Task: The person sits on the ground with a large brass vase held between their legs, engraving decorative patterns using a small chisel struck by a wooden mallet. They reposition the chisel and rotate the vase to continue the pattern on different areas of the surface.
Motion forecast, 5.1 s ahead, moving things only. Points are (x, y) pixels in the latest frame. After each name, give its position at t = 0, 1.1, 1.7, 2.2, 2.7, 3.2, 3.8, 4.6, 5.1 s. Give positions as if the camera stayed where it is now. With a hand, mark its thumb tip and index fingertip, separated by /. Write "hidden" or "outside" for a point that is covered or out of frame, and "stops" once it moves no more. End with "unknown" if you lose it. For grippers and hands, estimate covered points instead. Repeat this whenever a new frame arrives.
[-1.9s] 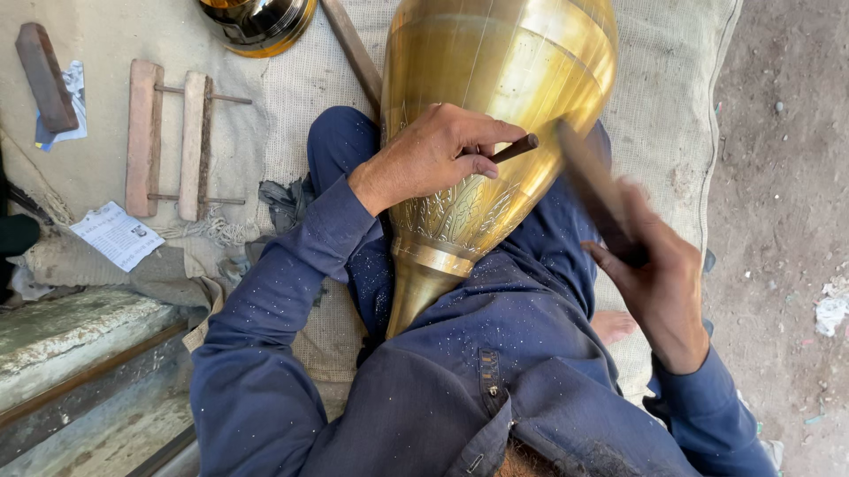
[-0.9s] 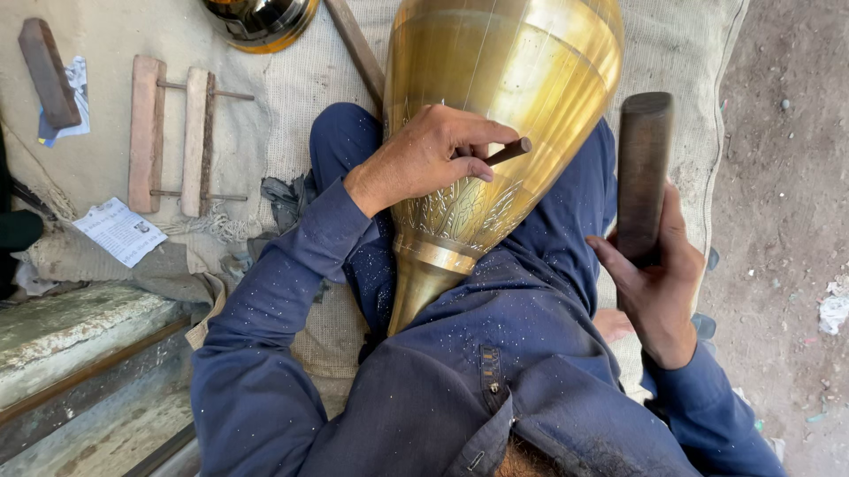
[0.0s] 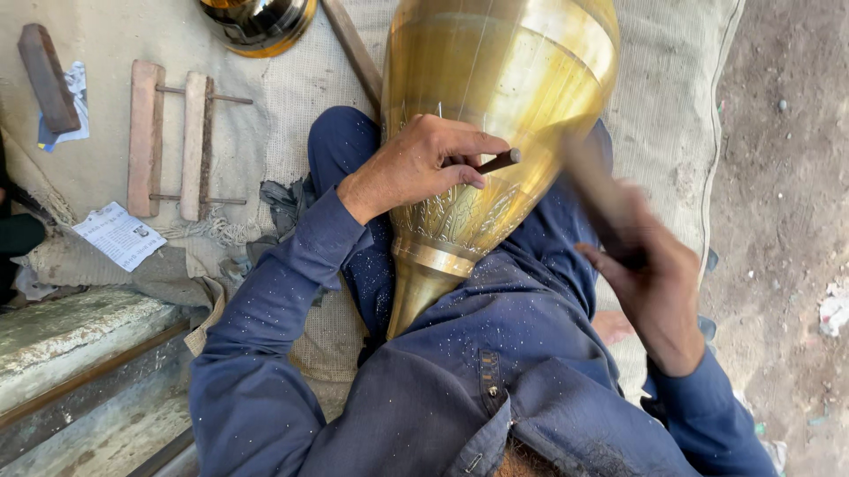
small metal chisel: (491, 166) (520, 105) (517, 109) (516, 113) (513, 115) (511, 117) (509, 122) (506, 125) (504, 128)
flat dark wooden mallet stick: (606, 205) (660, 128) (674, 132) (616, 147) (646, 147) (651, 141) (655, 150) (629, 159) (649, 156)
left hand: (482, 184)/(508, 148) (513, 128)/(543, 74) (508, 133)/(540, 81) (507, 136)/(535, 88) (505, 138)/(534, 89) (505, 141)/(533, 90) (499, 146)/(527, 96) (497, 147)/(525, 106) (495, 149)/(520, 105)
right hand: (581, 256)/(629, 189) (620, 194)/(685, 118) (630, 185)/(701, 110) (613, 204)/(646, 135) (621, 201)/(669, 132) (620, 203)/(673, 137) (620, 199)/(679, 127) (611, 214)/(655, 154) (616, 213)/(684, 146)

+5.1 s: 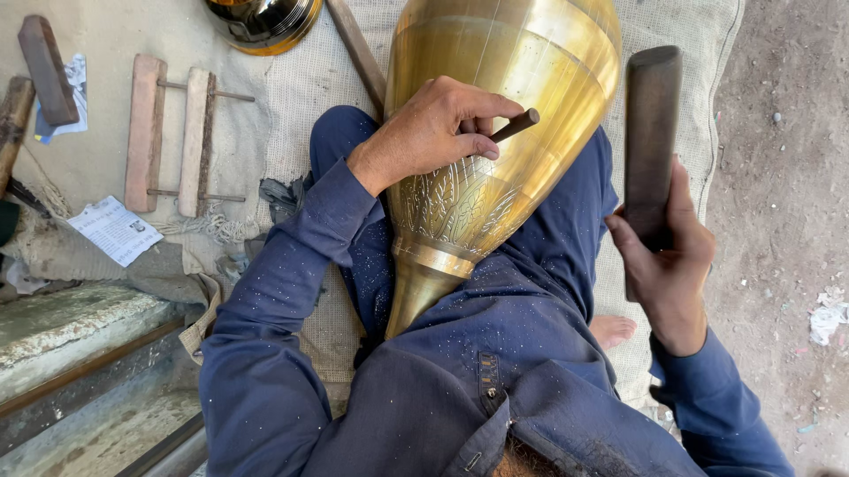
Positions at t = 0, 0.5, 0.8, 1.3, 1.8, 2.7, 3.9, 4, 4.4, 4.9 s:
small metal chisel: (505, 131) (502, 135) (497, 137) (494, 139) (489, 140) (491, 97) (496, 83) (498, 84) (482, 82) (449, 102)
flat dark wooden mallet stick: (649, 162) (603, 175) (631, 171) (619, 175) (594, 179) (599, 278) (628, 273) (644, 261) (640, 216) (582, 178)
left hand: (496, 151)/(522, 109) (490, 157)/(515, 116) (491, 154)/(516, 117) (486, 160)/(511, 118) (484, 165)/(505, 123) (508, 111)/(509, 73) (522, 90)/(521, 52) (524, 94)/(522, 52) (508, 93)/(507, 58) (469, 107)/(459, 75)
right hand: (615, 218)/(684, 153) (599, 233)/(633, 169) (604, 225)/(662, 160) (596, 234)/(640, 176) (592, 238)/(622, 174) (578, 255)/(566, 272) (594, 243)/(603, 266) (610, 228)/(617, 244) (586, 209)/(593, 207) (562, 218)/(580, 196)

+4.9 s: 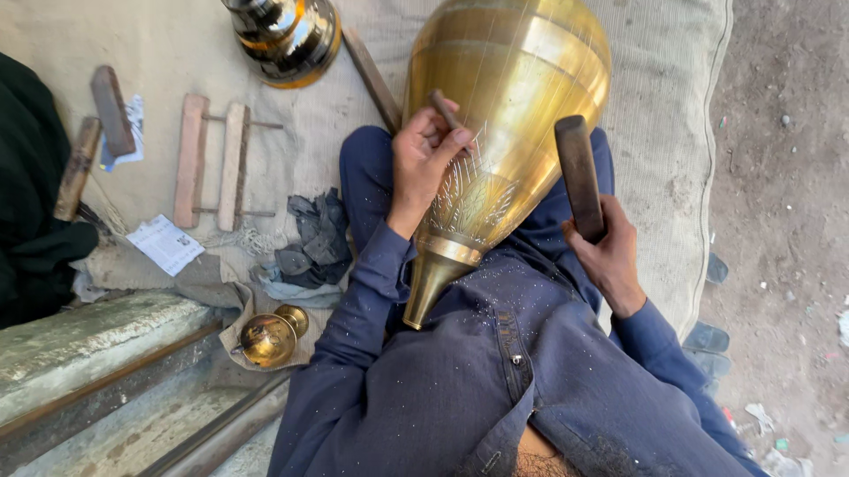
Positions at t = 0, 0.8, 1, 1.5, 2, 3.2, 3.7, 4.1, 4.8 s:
small metal chisel: (452, 122) (436, 172) (437, 172) (446, 164) (472, 159) (501, 182) (491, 166) (473, 158) (436, 155)
flat dark wooden mallet stick: (581, 186) (603, 179) (610, 160) (609, 141) (589, 157) (583, 221) (605, 176) (601, 171) (610, 139)
left hand: (470, 125)/(461, 98) (455, 170)/(426, 144) (456, 170)/(425, 143) (465, 165)/(439, 136) (487, 171)/(480, 127) (494, 192)/(525, 167) (493, 183)/(506, 146) (484, 173)/(481, 129) (454, 155)/(424, 131)
right hand: (564, 223)/(580, 202) (579, 198)/(569, 144) (576, 173)/(544, 127) (559, 148)/(492, 107) (589, 201)/(593, 123) (578, 253)/(614, 210) (583, 224)/(626, 164) (580, 207)/(590, 133) (573, 166)/(558, 106)

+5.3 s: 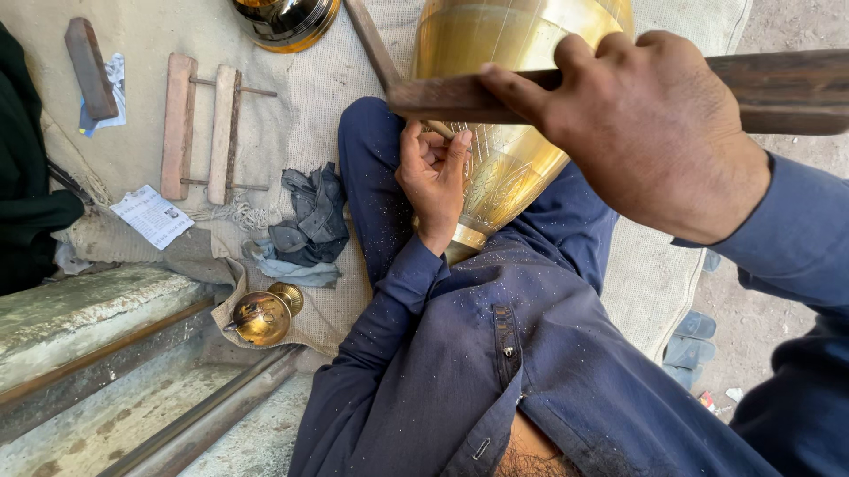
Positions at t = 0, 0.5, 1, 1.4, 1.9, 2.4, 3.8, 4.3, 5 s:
small metal chisel: (446, 131) (470, 118) (505, 132) (509, 144) (493, 124) (444, 114) (502, 117) (509, 128) (443, 107)
flat dark wooden mallet stick: (624, 95) (627, 104) (606, 168) (594, 188) (646, 118) (659, 119) (613, 145) (614, 173) (624, 96)
left hand: (465, 129)/(433, 105) (489, 126)/(475, 78) (502, 153)/(527, 107) (501, 155)/(532, 130) (499, 143)/(508, 96) (466, 111)/(440, 87) (504, 136)/(524, 90) (502, 144)/(525, 109) (463, 100)/(439, 76)
right hand: (574, 103)/(489, 63) (588, 148)/(577, 56) (599, 224)/(631, 154) (587, 220)/(631, 172) (605, 176)/(656, 104) (608, 136)/(596, 71) (610, 198)/(640, 128) (599, 200)/(628, 146) (590, 123)/(583, 51)

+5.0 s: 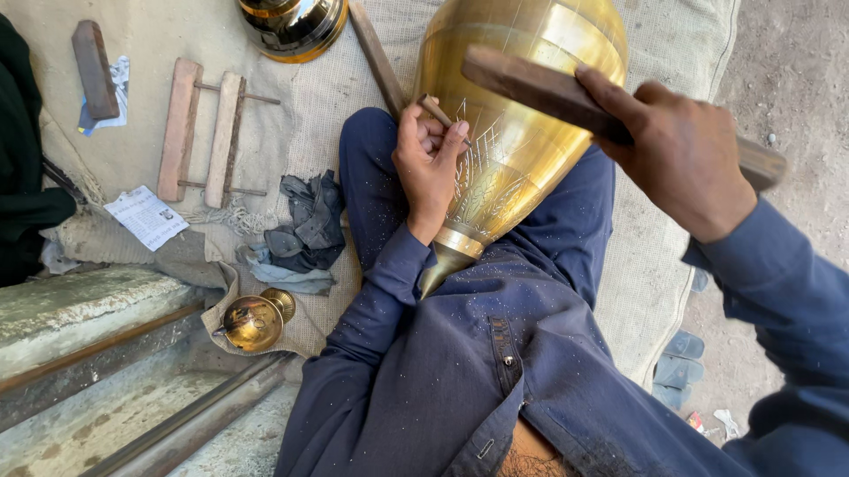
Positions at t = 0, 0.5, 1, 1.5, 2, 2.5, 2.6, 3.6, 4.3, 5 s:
small metal chisel: (443, 119) (447, 115) (472, 106) (496, 117) (502, 132) (488, 115) (477, 108) (468, 138) (514, 159) (492, 140)
flat dark wooden mallet stick: (618, 114) (565, 48) (650, 104) (632, 170) (612, 164) (635, 154) (631, 146) (633, 130) (591, 204) (622, 148)
left hand: (463, 113)/(440, 89) (471, 111)/(444, 87) (495, 115)/(482, 66) (502, 137)/(519, 86) (496, 148)/(522, 115) (495, 131)/(503, 88) (488, 124)/(483, 83) (485, 148)/(471, 112) (508, 170)/(540, 140) (494, 164)/(494, 121)
right hand: (585, 139)/(580, 70) (530, 50)/(471, 8) (604, 134)/(582, 55) (609, 198)/(626, 133) (595, 203)/(628, 144) (610, 185)/(633, 122) (607, 179)/(624, 111) (584, 157)/(571, 90) (574, 249)/(625, 193) (607, 197)/(652, 126)

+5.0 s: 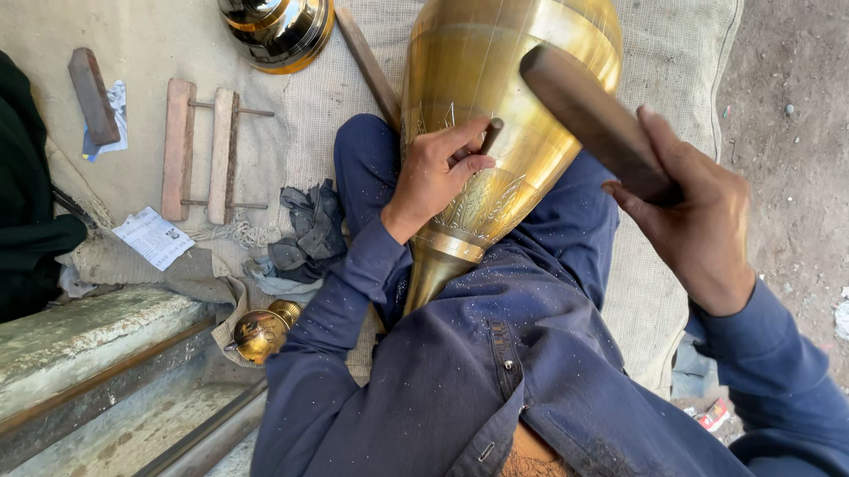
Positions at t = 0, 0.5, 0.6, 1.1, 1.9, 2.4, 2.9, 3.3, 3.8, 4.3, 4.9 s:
small metal chisel: (488, 139) (447, 146) (443, 145) (462, 134) (509, 151) (498, 136) (445, 129) (448, 126) (484, 119) (510, 141) (494, 119)
flat dark wooden mallet stick: (620, 143) (644, 126) (595, 108) (615, 109) (612, 199) (617, 153) (626, 120) (612, 85) (654, 141) (641, 182) (645, 112)
left hand: (492, 164)/(489, 121) (464, 148)/(432, 122) (464, 145)/(429, 123) (481, 141)/(460, 99) (502, 165)/(531, 136) (499, 155)/(512, 113) (465, 132)/(439, 106) (470, 131)/(443, 104) (499, 131)/(495, 85) (504, 152)/(530, 123) (497, 142)/(503, 98)
right hand: (607, 195)/(650, 119) (600, 136)/(569, 74) (559, 135)/(533, 68) (579, 145)/(555, 65) (590, 232)/(642, 189) (600, 199)/(639, 128) (592, 135)/(583, 69) (562, 93)/(490, 44) (621, 175)/(615, 100) (603, 208)/(669, 166) (617, 176)/(668, 106)

